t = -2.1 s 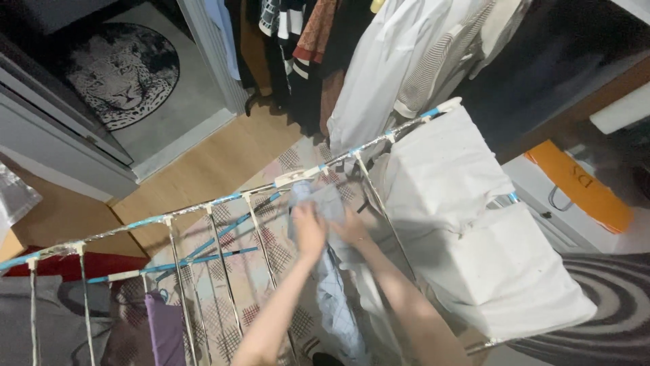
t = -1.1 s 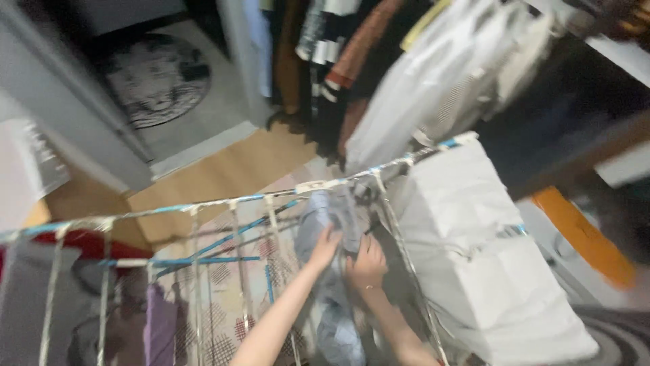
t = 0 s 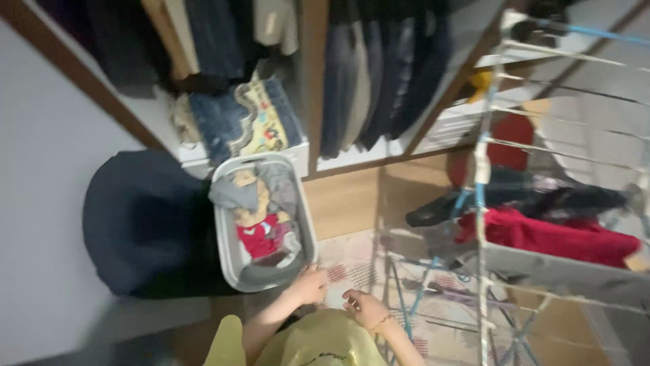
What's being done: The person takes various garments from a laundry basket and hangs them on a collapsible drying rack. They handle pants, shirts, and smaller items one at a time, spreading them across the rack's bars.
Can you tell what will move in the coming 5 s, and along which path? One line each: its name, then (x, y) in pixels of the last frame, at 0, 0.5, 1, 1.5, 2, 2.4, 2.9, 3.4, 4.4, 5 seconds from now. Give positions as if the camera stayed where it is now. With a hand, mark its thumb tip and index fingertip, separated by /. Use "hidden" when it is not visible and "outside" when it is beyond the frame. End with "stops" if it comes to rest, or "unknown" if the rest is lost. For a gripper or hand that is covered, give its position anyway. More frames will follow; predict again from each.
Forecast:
mauve-gray underwear: (285, 199) (285, 199) (283, 204) (288, 211) (394, 253) outside outside outside outside outside
left hand: (327, 287)/(335, 275) (285, 222)/(284, 213) (287, 203)/(290, 202) (287, 198)/(293, 193) (391, 281)/(404, 276) outside outside outside outside outside
right hand: (346, 305)/(345, 298) (309, 277)/(310, 274) (313, 254)/(314, 252) (303, 228)/(307, 224) (391, 286)/(409, 270) outside outside outside outside outside

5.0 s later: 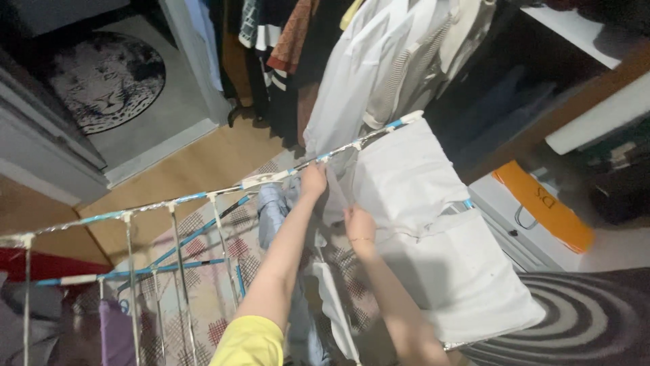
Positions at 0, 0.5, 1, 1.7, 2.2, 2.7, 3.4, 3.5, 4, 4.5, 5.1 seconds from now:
left hand: (322, 164)/(317, 165) (214, 365)/(211, 354) outside outside outside outside outside unknown
right hand: (345, 210)/(350, 212) (277, 260)/(288, 237) outside outside outside outside outside outside unknown

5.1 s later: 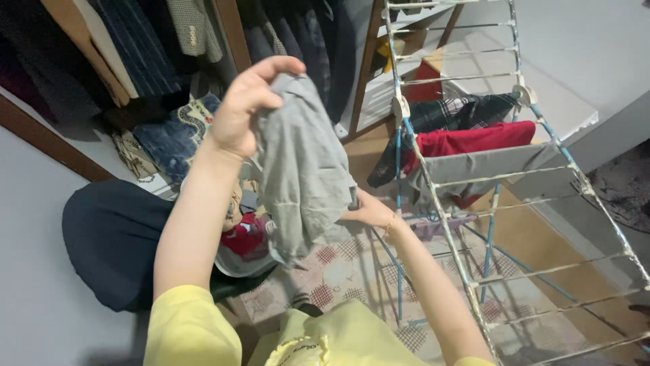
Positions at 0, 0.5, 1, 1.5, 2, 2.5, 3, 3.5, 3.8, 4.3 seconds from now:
light gray boxer shorts: (303, 168) (378, 248) (373, 237) (375, 226) (360, 169) (358, 299) (377, 260) (368, 196) (399, 119) outside
left hand: (278, 104)/(300, 71) (370, 220)/(369, 207) (378, 195)/(378, 188) (287, 195)/(289, 194) (290, 217)/(285, 204) (310, 270)/(317, 267) (316, 236)/(319, 238) (319, 176)/(311, 171) (343, 104)/(341, 99) outside
right hand: (343, 215)/(341, 187) (375, 218)/(366, 213) (427, 216)/(425, 208) (452, 209)/(442, 201) (445, 236)/(446, 228) (423, 317)/(416, 310) (446, 290)/(453, 277) (449, 204)/(443, 199) (489, 110)/(477, 108) outside

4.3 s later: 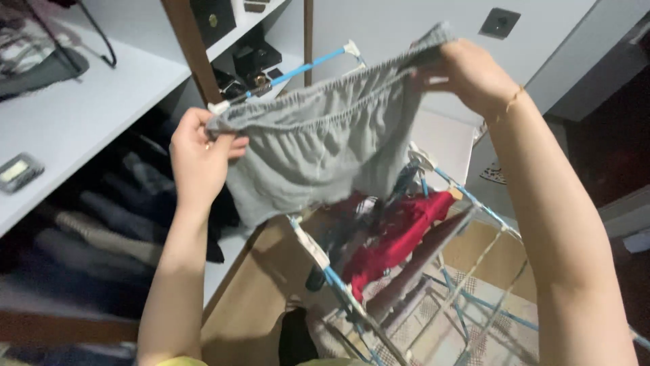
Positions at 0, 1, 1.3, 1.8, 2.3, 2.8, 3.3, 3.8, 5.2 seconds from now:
light gray boxer shorts: (325, 142) (303, 111) (303, 117) (307, 140) (303, 119) (309, 117) stops
left hand: (232, 126)/(222, 126) (258, 106)/(256, 96) (266, 121)/(258, 111) (253, 120)/(254, 119) (254, 128)/(252, 119) (259, 289)/(259, 282) outside outside outside
right hand: (436, 46)/(412, 51) (329, 57)/(337, 48) (316, 91)/(322, 88) (350, 87)/(353, 90) (365, 96)/(372, 95) (376, 175)/(378, 164) (304, 312)/(302, 309) outside outside

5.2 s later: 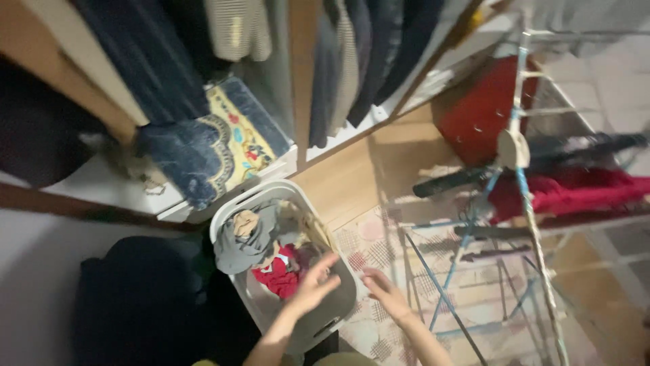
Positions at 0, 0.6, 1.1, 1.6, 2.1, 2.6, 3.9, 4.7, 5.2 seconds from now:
beige underwear: (317, 236) outside outside outside outside outside outside stops
left hand: (337, 280)/(336, 257) outside outside outside outside outside outside outside (322, 363)/(316, 357)
right hand: (367, 283)/(365, 273) outside outside outside outside outside outside outside outside

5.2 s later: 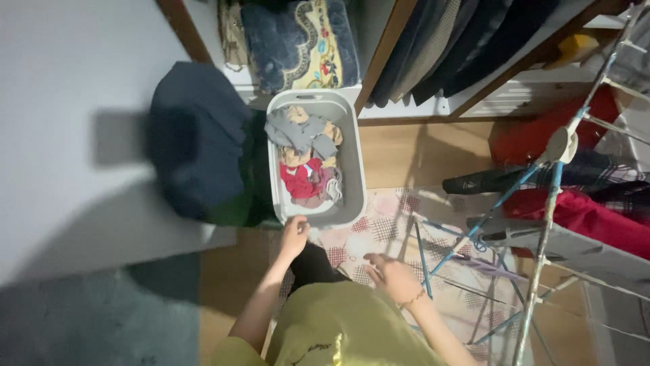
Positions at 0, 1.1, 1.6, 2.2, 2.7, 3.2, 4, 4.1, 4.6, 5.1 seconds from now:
red underwear with pink trim: (300, 180) (308, 171) (330, 155) (403, 264) outside outside outside outside outside outside
left hand: (308, 221)/(305, 217) (329, 186)/(320, 185) (325, 157)/(328, 159) (350, 239)/(358, 223) (483, 320)/(505, 290) (435, 331)/(444, 315) outside outside outside outside
right hand: (367, 267)/(369, 256) (348, 262)/(347, 255) (345, 166)/(360, 145) (449, 306)/(458, 313) outside outside outside outside outside outside

